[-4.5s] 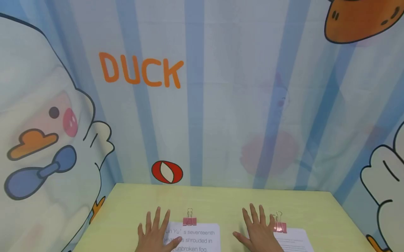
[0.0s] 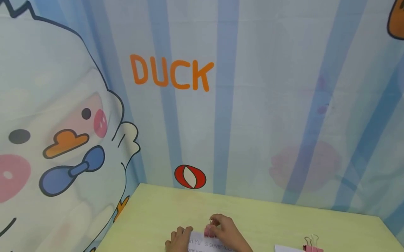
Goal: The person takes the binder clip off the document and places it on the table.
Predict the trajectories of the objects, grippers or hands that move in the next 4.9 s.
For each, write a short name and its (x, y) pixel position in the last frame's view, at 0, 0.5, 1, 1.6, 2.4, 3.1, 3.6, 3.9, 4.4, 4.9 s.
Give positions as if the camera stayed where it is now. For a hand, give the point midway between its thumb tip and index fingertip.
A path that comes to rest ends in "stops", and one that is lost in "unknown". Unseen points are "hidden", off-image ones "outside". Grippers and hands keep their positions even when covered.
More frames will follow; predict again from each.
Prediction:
pink binder clip: (210, 230) (208, 226) (213, 234) (231, 235) (250, 246) outside outside outside stops
right hand: (207, 215) (207, 210) (211, 214) (226, 214) (246, 225) (254, 233) (252, 236) (252, 239) (252, 234) (253, 221)

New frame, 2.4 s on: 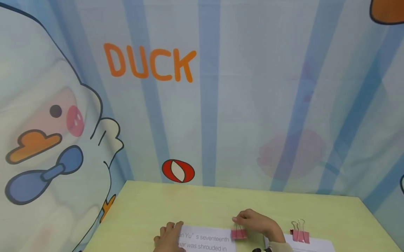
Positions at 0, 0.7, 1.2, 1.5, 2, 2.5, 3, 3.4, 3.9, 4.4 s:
pink binder clip: (239, 233) (247, 241) (245, 243) stops
left hand: (185, 230) (185, 230) (185, 229) (185, 228) (184, 226) (179, 221) (186, 217) (205, 217) (229, 217) (248, 223)
right hand: (235, 214) (242, 220) (241, 224) (240, 227) (241, 222) (242, 209) (255, 203) (271, 205) (285, 208) (292, 207)

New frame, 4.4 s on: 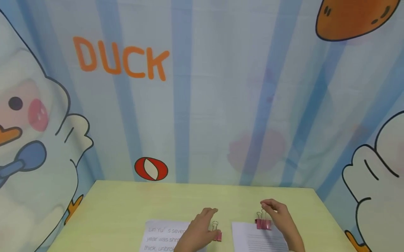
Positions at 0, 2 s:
left hand: (217, 213) (243, 244)

